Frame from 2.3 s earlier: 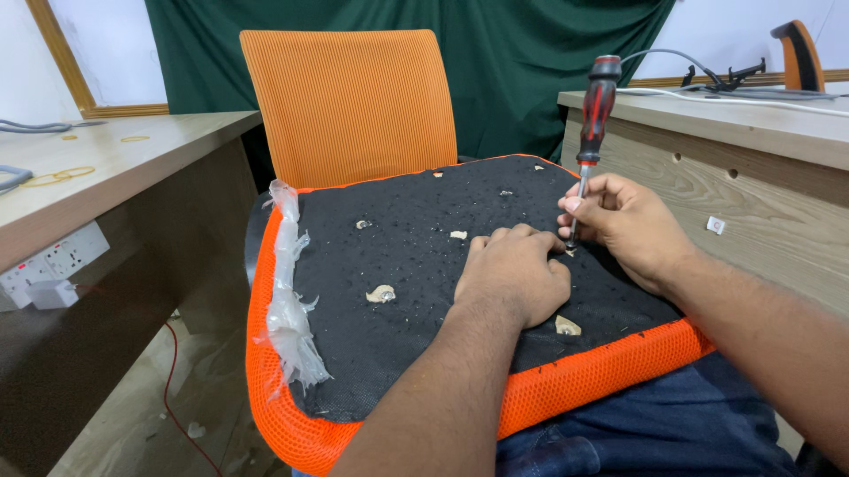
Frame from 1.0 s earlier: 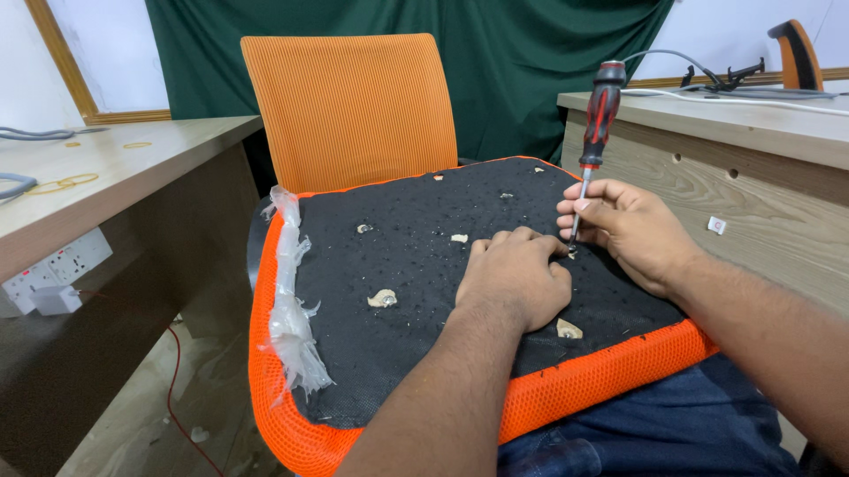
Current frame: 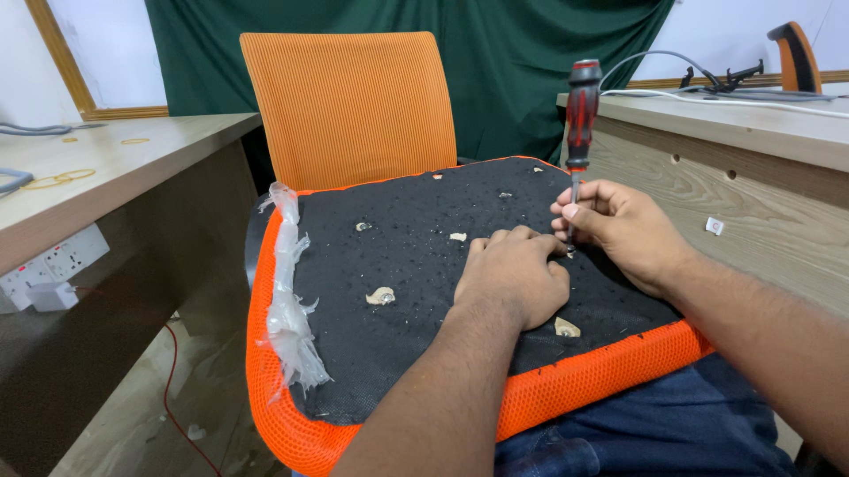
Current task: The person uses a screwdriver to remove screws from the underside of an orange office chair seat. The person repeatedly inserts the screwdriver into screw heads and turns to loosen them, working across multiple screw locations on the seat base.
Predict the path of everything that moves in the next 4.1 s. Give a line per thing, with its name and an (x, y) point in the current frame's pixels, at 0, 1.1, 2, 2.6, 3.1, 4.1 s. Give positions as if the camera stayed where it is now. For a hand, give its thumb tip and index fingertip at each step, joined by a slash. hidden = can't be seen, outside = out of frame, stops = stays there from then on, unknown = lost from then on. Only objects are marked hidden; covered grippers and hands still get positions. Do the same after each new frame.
red and black screwdriver: (578, 152) (590, 154) (588, 155) (594, 156) (598, 157) (605, 159)
right hand: (572, 207)/(561, 204) (578, 201)/(568, 199) (580, 196)/(565, 199) (582, 195)/(564, 198) (576, 201)/(564, 199) (585, 198)/(573, 191)

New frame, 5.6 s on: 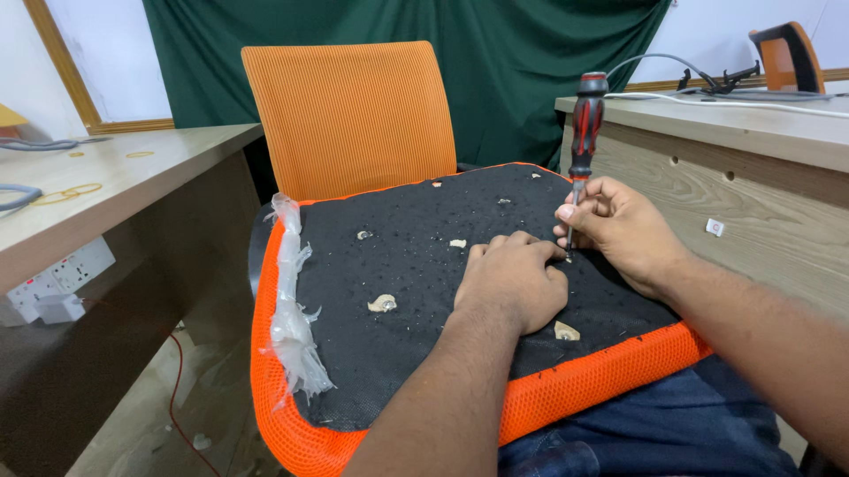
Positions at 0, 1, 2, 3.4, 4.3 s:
red and black screwdriver: (581, 162) (580, 164) (578, 163) (607, 166) (581, 160)
right hand: (565, 207)/(565, 207) (571, 209)/(562, 204) (575, 206)/(562, 206) (588, 185)/(573, 174) (581, 147)/(557, 171)

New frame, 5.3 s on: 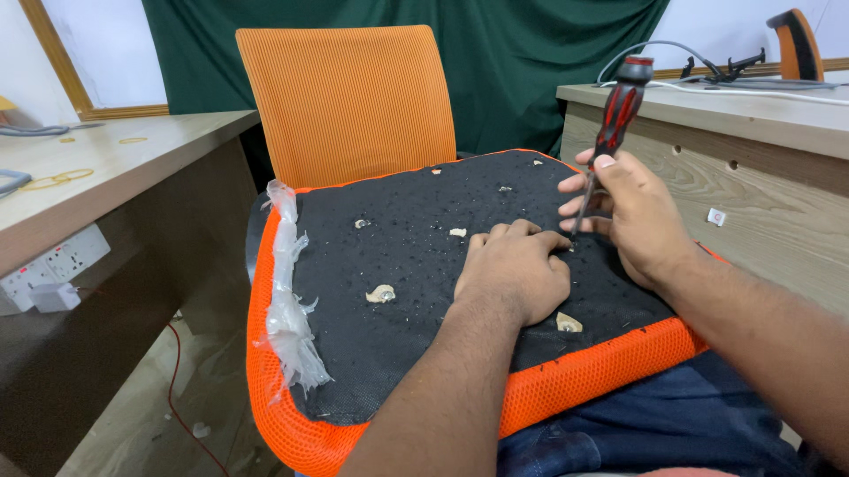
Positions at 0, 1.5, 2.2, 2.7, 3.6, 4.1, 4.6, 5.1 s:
red and black screwdriver: (605, 148) (595, 152) (598, 160) (577, 155) (561, 154) (526, 160) (431, 178) (432, 187)
orange chair seat with black underside: (458, 274) (458, 274) (486, 281) (472, 274) stops
small black screw: (572, 242) (567, 243) (564, 287) (564, 287) hidden hidden (385, 283) hidden
left hand: (553, 260)/(561, 244) (553, 265)/(558, 243) (510, 282)/(516, 264) (619, 329)/(594, 281) (518, 281)/(503, 275) (396, 274)/(387, 271) (405, 294)/(397, 274) (399, 287)/(376, 276)
right hand: (605, 160)/(579, 162) (576, 183)/(569, 184) (591, 194)/(589, 205) (575, 177)/(566, 184) (551, 184)/(540, 186) (518, 190)/(508, 192) (417, 209)/(411, 210) (415, 220)/(409, 222)

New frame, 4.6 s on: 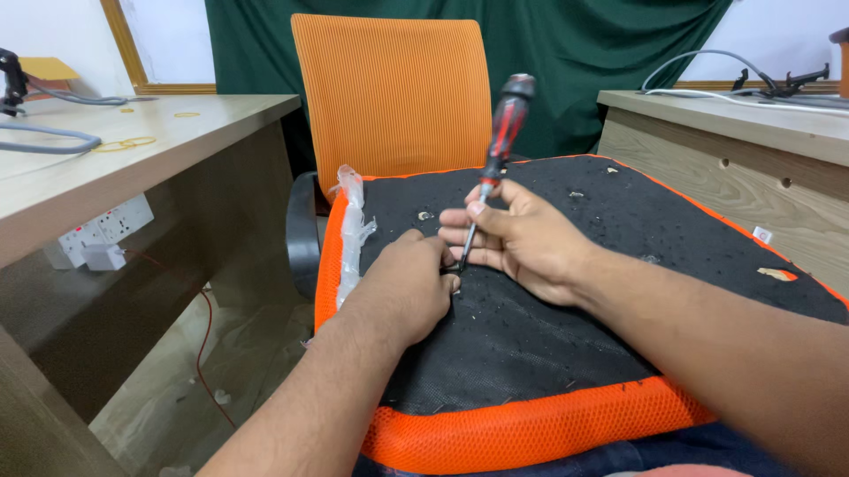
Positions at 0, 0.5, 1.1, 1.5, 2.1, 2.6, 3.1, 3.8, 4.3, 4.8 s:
red and black screwdriver: (492, 172) (491, 181) (474, 192) (473, 193) (464, 194) (455, 192) (453, 190) (485, 174) (537, 172) (603, 160)
left hand: (455, 284)/(447, 264) (449, 278)/(426, 265) (455, 289)/(435, 279) (458, 291)/(437, 278) (461, 291)/(438, 283) (453, 289)/(427, 279) (447, 291)/(423, 281) (444, 291)/(444, 288) (473, 260)/(466, 257) (512, 241)/(503, 244)
right hand: (475, 201)/(468, 202) (472, 212)/(463, 214) (459, 238)/(450, 229) (460, 240)/(446, 229) (456, 242)/(445, 243) (454, 242)/(441, 239) (449, 241)/(436, 236) (480, 219)/(467, 218) (529, 214)/(517, 213) (594, 202)/(581, 201)

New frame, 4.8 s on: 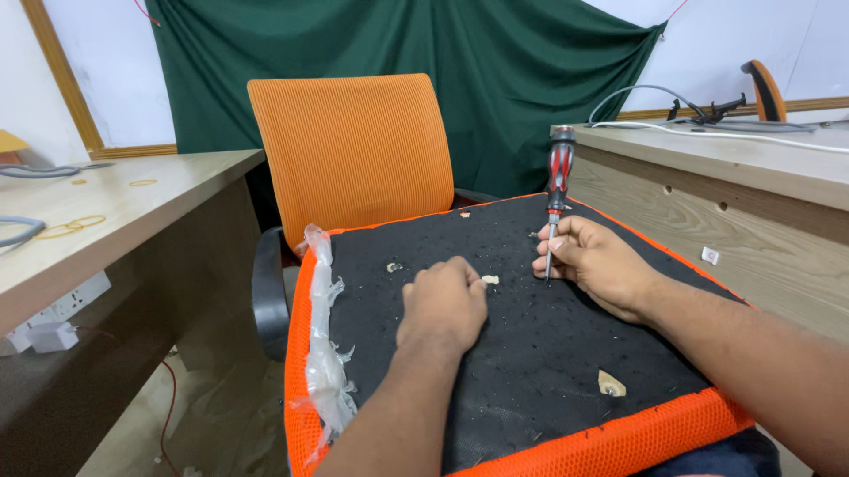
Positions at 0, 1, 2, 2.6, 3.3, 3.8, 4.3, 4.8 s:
red and black screwdriver: (556, 201) (629, 222) (608, 213) (601, 212) (573, 219) (577, 212) (569, 237) (580, 276)
left hand: (479, 286)/(471, 289) (552, 318)/(522, 279) (557, 340)/(530, 301) (574, 368)/(521, 308) (560, 338)/(516, 297) (505, 310)/(501, 300) (514, 331)/(529, 316) (537, 386)/(536, 354)
right hand: (553, 241)/(541, 240) (613, 258)/(603, 256) (585, 246)/(580, 247) (582, 241)/(576, 245) (557, 258)/(555, 257) (561, 245)/(555, 245) (561, 269)/(555, 273) (599, 300)/(600, 319)

